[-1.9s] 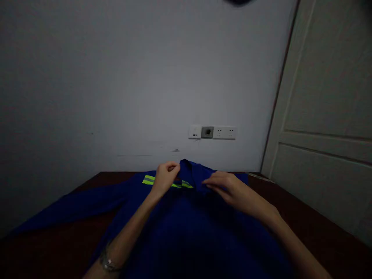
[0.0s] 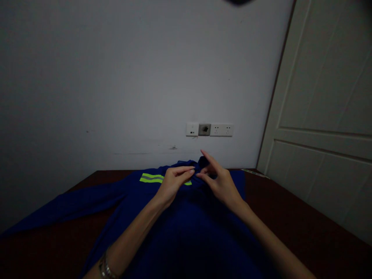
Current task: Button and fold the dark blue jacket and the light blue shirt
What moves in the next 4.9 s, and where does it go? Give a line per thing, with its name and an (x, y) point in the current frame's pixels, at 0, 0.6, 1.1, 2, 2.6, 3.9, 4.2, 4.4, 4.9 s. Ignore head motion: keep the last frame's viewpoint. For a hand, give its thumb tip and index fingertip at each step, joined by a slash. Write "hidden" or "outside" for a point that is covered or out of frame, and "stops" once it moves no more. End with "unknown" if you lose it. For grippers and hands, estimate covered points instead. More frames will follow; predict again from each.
dark blue jacket with reflective stripes: (189, 219) (188, 219) (189, 218) (184, 218) (185, 224) outside outside (189, 259) outside
left hand: (195, 172)/(196, 167) (190, 166)/(194, 168) (198, 175)/(197, 171) (172, 188)/(171, 183) (174, 190)/(173, 184) unknown
right hand: (199, 174)/(200, 152) (203, 176)/(197, 174) (207, 177)/(198, 175) (293, 139)/(296, 148) (262, 193)/(258, 194) unknown

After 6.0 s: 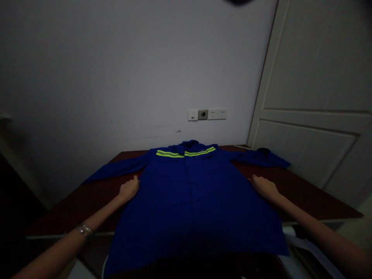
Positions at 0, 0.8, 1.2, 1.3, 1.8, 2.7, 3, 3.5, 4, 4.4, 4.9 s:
dark blue jacket with reflective stripes: (192, 191) (191, 190) (191, 189) (192, 189) (192, 189) (192, 191) (192, 191) (193, 191) (193, 191) (191, 185) (190, 184)
left hand: (140, 181)/(137, 182) (144, 174)/(141, 178) (142, 175)/(140, 178) (142, 175)/(140, 178) (137, 182)/(132, 188) (134, 195)/(131, 194) (182, 231)/(180, 225) (203, 255)/(200, 252) (206, 267)/(205, 258) (170, 179)/(172, 178) (128, 163)/(128, 163)
right hand: (248, 179)/(252, 182) (232, 166)/(238, 170) (234, 167)/(236, 169) (235, 167)/(237, 169) (241, 174)/(245, 176) (252, 185)/(254, 184) (215, 178)/(215, 177) (187, 180)/(188, 172) (188, 178)/(188, 171) (191, 168)/(191, 166) (181, 167)/(180, 162)

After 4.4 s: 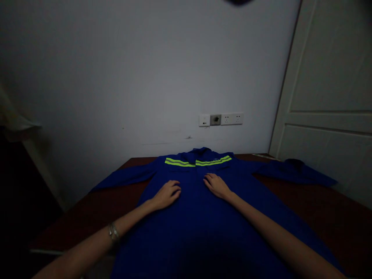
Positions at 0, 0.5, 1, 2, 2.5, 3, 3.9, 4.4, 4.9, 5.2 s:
dark blue jacket with reflective stripes: (205, 203) (203, 198) (201, 196) (200, 192) (200, 190) (199, 188) stops
left hand: (180, 194)/(182, 193) (136, 171)/(136, 170) (117, 175)/(116, 177) (130, 166)/(128, 168) (131, 168)/(130, 168) (122, 157)/(122, 161) (108, 183)/(115, 182) (98, 186)/(102, 185) unknown
right hand: (204, 181)/(204, 178) (192, 178)/(191, 172) (178, 180)/(176, 175) (179, 179)/(176, 174) (179, 178)/(176, 174) (179, 178)/(175, 174) (175, 176)/(173, 174) (153, 178)/(152, 174) (154, 179)/(151, 178) (154, 179)/(151, 177)

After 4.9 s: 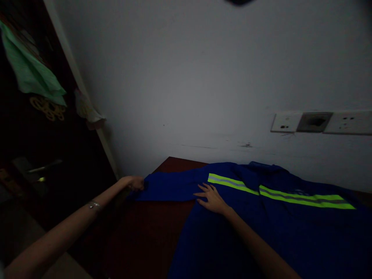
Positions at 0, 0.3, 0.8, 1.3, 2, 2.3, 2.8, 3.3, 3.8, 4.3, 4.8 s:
dark blue jacket with reflective stripes: (269, 236) (269, 235) (266, 226) (266, 223) (269, 232) (265, 230) (265, 230) (264, 231) (264, 237) (270, 241) (273, 246)
right hand: (198, 201)/(194, 194) (198, 200)/(194, 194) (222, 161)/(216, 158) (221, 161)/(216, 162) (187, 194)/(185, 184) (185, 197)/(183, 187) (185, 197)/(184, 187) (184, 198)/(184, 184) (180, 180)/(182, 181) (183, 191)/(185, 185) (188, 221)/(183, 217)

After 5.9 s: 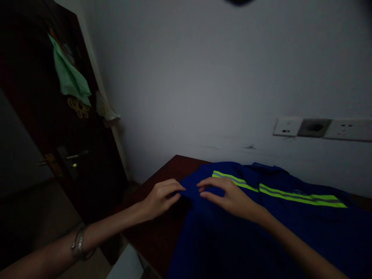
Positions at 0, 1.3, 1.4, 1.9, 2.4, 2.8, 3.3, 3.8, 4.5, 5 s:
dark blue jacket with reflective stripes: (266, 234) (271, 243) (271, 244) (277, 250) (279, 252) stops
left hand: (181, 194)/(187, 193) (183, 187)/(183, 186) (184, 188)/(183, 187) (185, 197)/(191, 198) (183, 202)/(189, 210) (189, 196)/(192, 192) (197, 194)/(197, 195) (196, 194)/(195, 192) (195, 195)/(194, 184) (194, 202)/(187, 206)
right hand: (203, 198)/(196, 189) (203, 210)/(193, 190) (206, 207)/(195, 189) (208, 195)/(199, 194) (202, 190)/(200, 191) (206, 195)/(201, 195) (205, 211)/(203, 200) (205, 214)/(198, 211) (214, 217)/(208, 209) (213, 193)/(211, 194)

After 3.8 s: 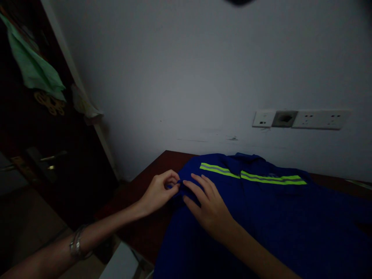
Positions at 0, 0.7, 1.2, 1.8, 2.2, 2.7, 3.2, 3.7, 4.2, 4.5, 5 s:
dark blue jacket with reflective stripes: (249, 222) (249, 221) (248, 221) (249, 220) (252, 215) (258, 206) (261, 204) (260, 210) stops
left hand: (181, 184)/(180, 182) (179, 185)/(179, 175) (178, 191)/(172, 195) (193, 184)/(195, 185) (206, 176)/(204, 177) (226, 174)/(227, 175) (235, 171)/(237, 173) (239, 172)/(240, 176) (240, 173)/(241, 176) (241, 174)/(240, 178) (238, 174)/(238, 176)
right hand: (189, 201)/(183, 199) (195, 202)/(190, 195) (196, 181)/(194, 183) (213, 182)/(209, 177) (221, 181)/(214, 175) (243, 180)/(235, 176) (254, 178)/(248, 173) (245, 179)/(244, 181) (249, 176)/(244, 177) (248, 172)/(247, 174) (246, 169)/(245, 171)

